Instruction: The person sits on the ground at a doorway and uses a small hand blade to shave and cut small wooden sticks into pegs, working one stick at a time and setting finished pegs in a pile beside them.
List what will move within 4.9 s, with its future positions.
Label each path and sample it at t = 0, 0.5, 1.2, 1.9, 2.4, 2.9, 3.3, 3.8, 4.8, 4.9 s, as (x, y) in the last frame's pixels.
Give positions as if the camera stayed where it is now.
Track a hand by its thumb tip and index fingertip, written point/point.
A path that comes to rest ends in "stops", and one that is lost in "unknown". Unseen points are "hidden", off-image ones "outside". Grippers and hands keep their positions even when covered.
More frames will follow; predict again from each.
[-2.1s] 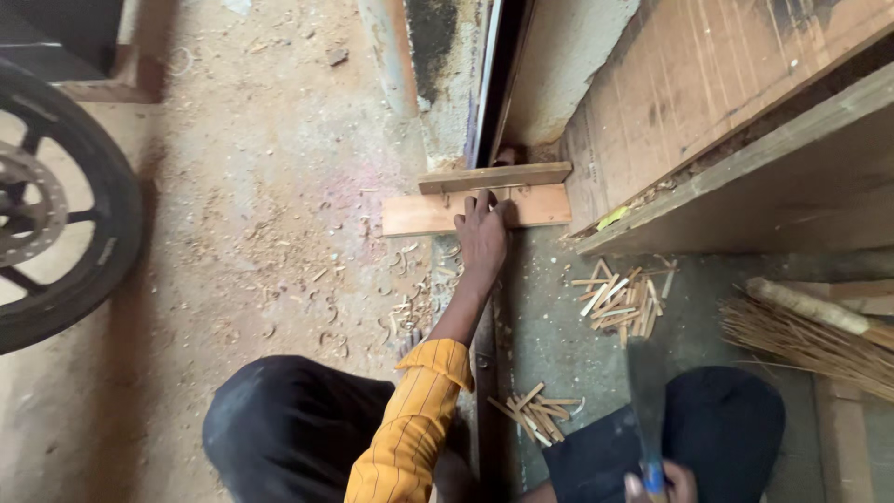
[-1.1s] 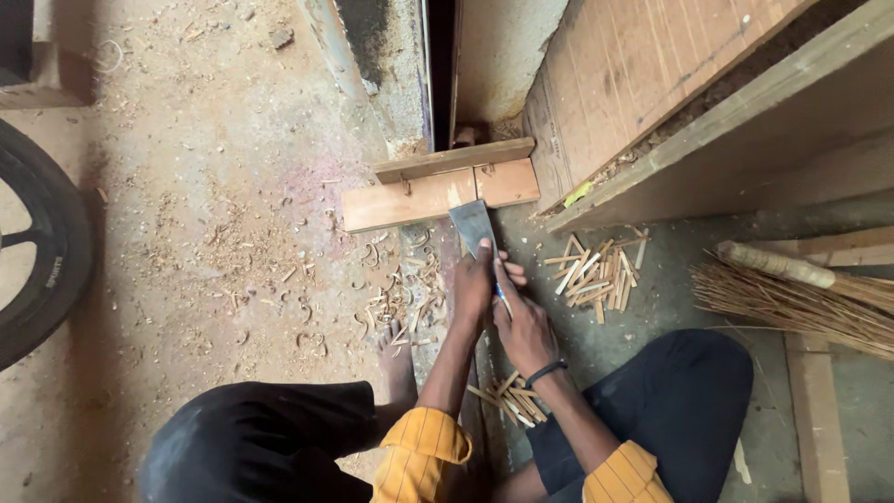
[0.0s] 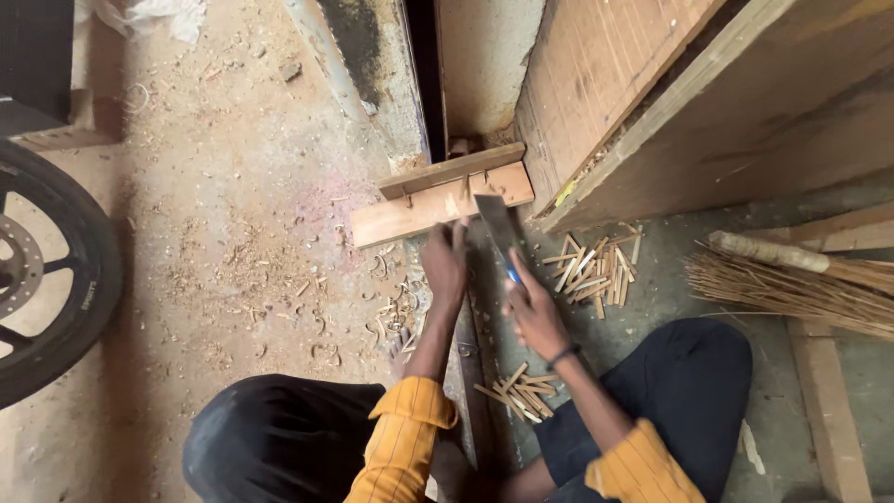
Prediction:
scraper blade with blue-collared handle: (503, 245) (536, 298) (515, 301) (465, 253) (452, 241) (448, 211) (510, 322) (670, 394) (675, 392) (673, 386)
small wooden stick: (467, 189) (466, 187) (454, 190) (450, 196) (450, 196) (450, 196) (450, 196) (536, 241) hidden hidden
small wooden stick: hidden hidden hidden hidden hidden hidden hidden hidden (487, 239) (466, 212)
left hand: (466, 216)/(459, 229) (454, 218)/(460, 197) (452, 196)/(449, 194) (433, 233)/(452, 259) (458, 244)/(479, 264) (456, 206)/(472, 234) (436, 202)/(428, 206) (511, 251)/(510, 242) (484, 242)/(478, 239) (456, 214)/(450, 211)
right hand: (509, 289)/(515, 251) (548, 359)/(550, 316) (535, 358)/(536, 314) (483, 307)/(486, 262) (474, 300)/(472, 257) (466, 264)/(464, 231) (547, 375)/(540, 320) (672, 474)/(671, 431) (674, 454)/(664, 413) (672, 454)/(661, 413)

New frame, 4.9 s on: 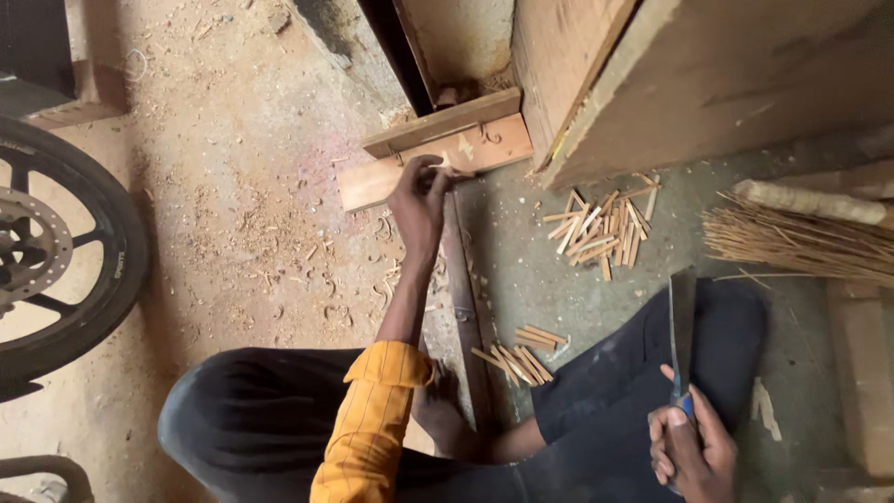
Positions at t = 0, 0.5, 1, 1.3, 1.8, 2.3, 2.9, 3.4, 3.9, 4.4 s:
scraper blade with blue-collared handle: (682, 347) (687, 347) (686, 343) (587, 287) (464, 201) (450, 166) (460, 196) (455, 161) (520, 242) (503, 257)
small wooden stick: (455, 172) (446, 147) (447, 147) (438, 145) stops
left hand: (450, 172)/(444, 169) (458, 155)/(443, 164) (446, 178)/(445, 160) (445, 184)/(435, 174) (476, 205)/(498, 221) (460, 167)/(479, 195) (473, 200)/(496, 225) (465, 163)/(483, 191) (444, 158)/(436, 160) (439, 153)/(436, 156)
right hand: (674, 415)/(667, 373) (680, 413)/(672, 372) (679, 407)/(670, 370) (584, 366)/(605, 315) (494, 265)/(489, 222) (475, 232)/(472, 192) (486, 267)/(483, 221) (475, 234)/(472, 202) (525, 298)/(536, 253) (513, 315)/(522, 268)

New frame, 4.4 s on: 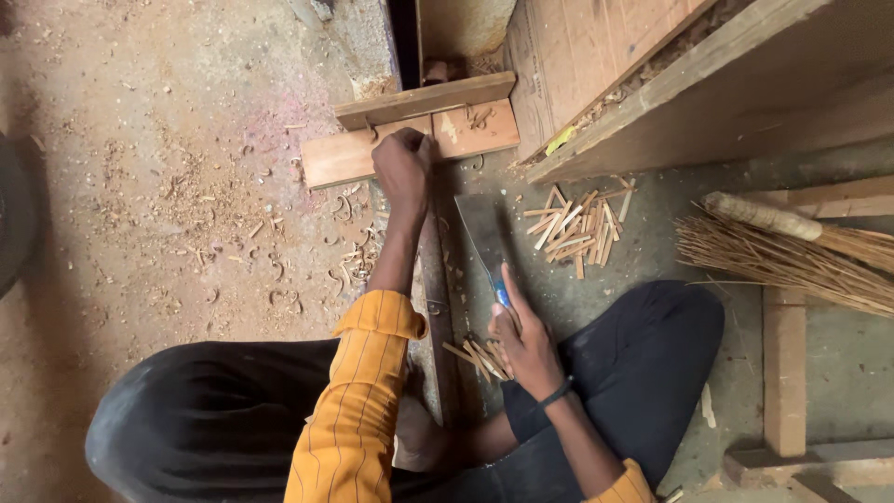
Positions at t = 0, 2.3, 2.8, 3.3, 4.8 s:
scraper blade with blue-collared handle: (489, 251) hidden hidden hidden (673, 319)

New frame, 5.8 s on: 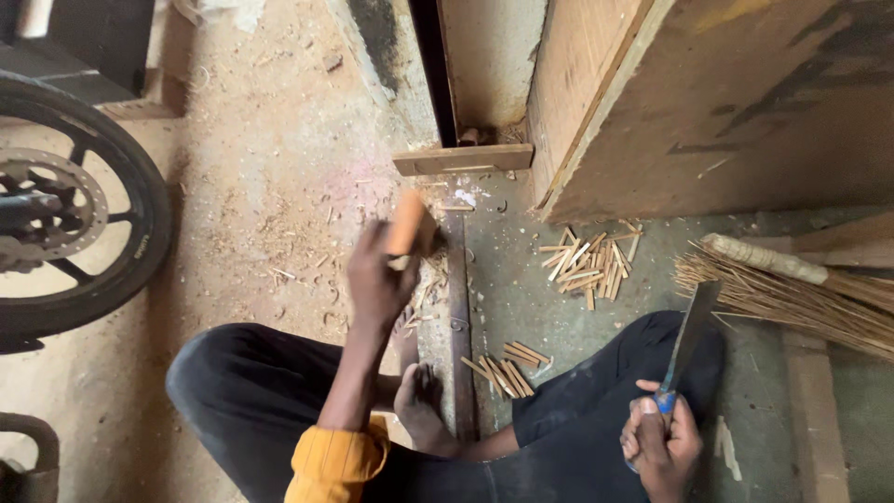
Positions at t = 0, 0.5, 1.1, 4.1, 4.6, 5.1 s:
scraper blade with blue-collared handle: (682, 354) (683, 351) (684, 349) (693, 341) stops
flat light wooden board: (411, 224) (445, 204) (454, 196) (450, 196) (448, 190) (455, 183)
left hand: (412, 238)/(400, 220) (386, 202)/(388, 205) (434, 218)/(432, 224) (469, 205)/(462, 182) (482, 200)/(478, 194) (474, 185)/(481, 167)
right hand: (645, 404)/(641, 387) (646, 405)/(642, 388) (658, 417)/(656, 397) (654, 373)/(663, 363) unknown

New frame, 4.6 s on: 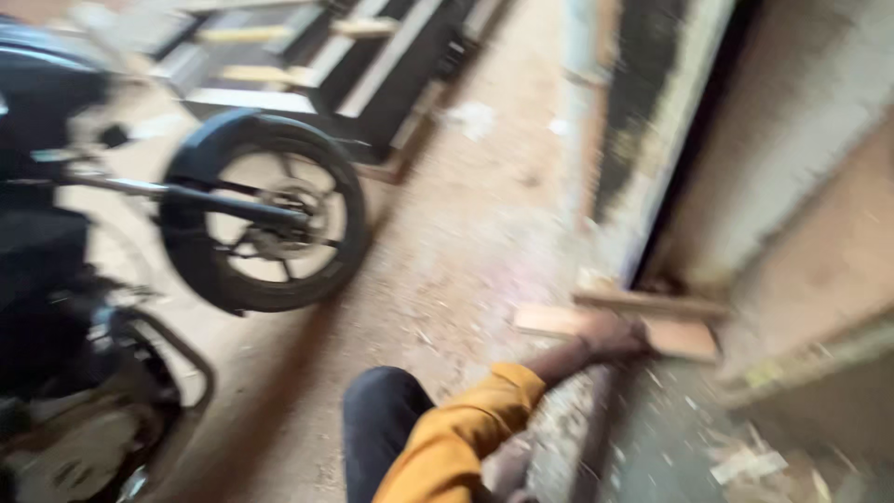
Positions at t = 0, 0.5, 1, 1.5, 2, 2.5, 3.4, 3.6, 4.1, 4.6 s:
scraper blade with blue-collared handle: outside outside outside outside (648, 452) (622, 415) stops
left hand: (651, 356)/(648, 347) (648, 338)/(661, 323) (619, 371)/(611, 358) (571, 328)/(559, 336) (580, 310)/(577, 317) (577, 306)/(578, 322) (580, 312)/(577, 322) (580, 313)/(576, 325) (579, 316)/(576, 330) (582, 324)/(577, 330)

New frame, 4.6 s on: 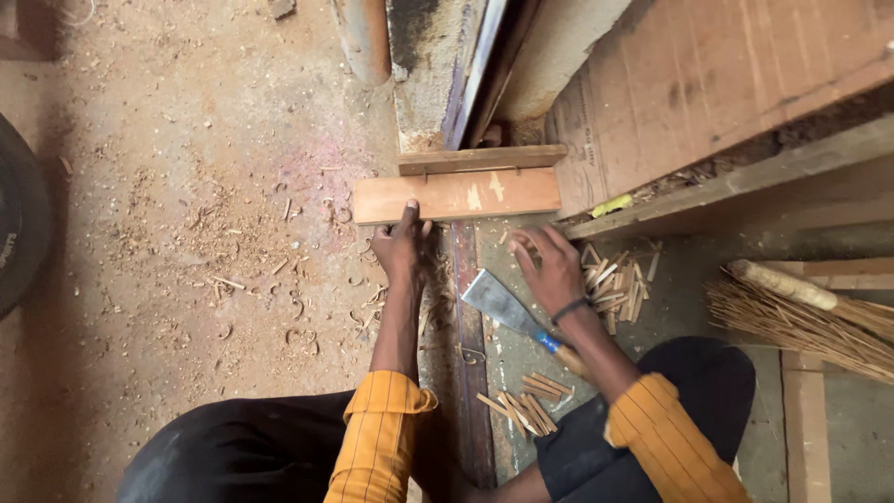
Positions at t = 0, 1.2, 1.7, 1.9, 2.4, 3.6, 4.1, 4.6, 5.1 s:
scraper blade with blue-collared handle: (517, 317) (522, 319) (662, 378) (756, 464) (740, 419) (524, 280) (499, 260) (506, 261) (500, 254)
small wooden stick: hidden hidden hidden hidden (519, 275) (485, 189) stops
left hand: (409, 200)/(404, 208) (506, 223)/(507, 203) (489, 292)/(489, 280) (530, 386)/(544, 376) (503, 290)/(515, 277) (491, 271)/(507, 278) (500, 274)/(509, 289) (511, 269)/(528, 279) (496, 263)/(511, 271)
right hand: (515, 251)/(514, 233) (536, 360)/(545, 333) (646, 429)/(634, 421) (681, 492)/(671, 484) (668, 458)/(660, 449) (522, 333)/(517, 307) (511, 311)/(504, 299) (524, 339)/(538, 289) (516, 325)/(518, 283)

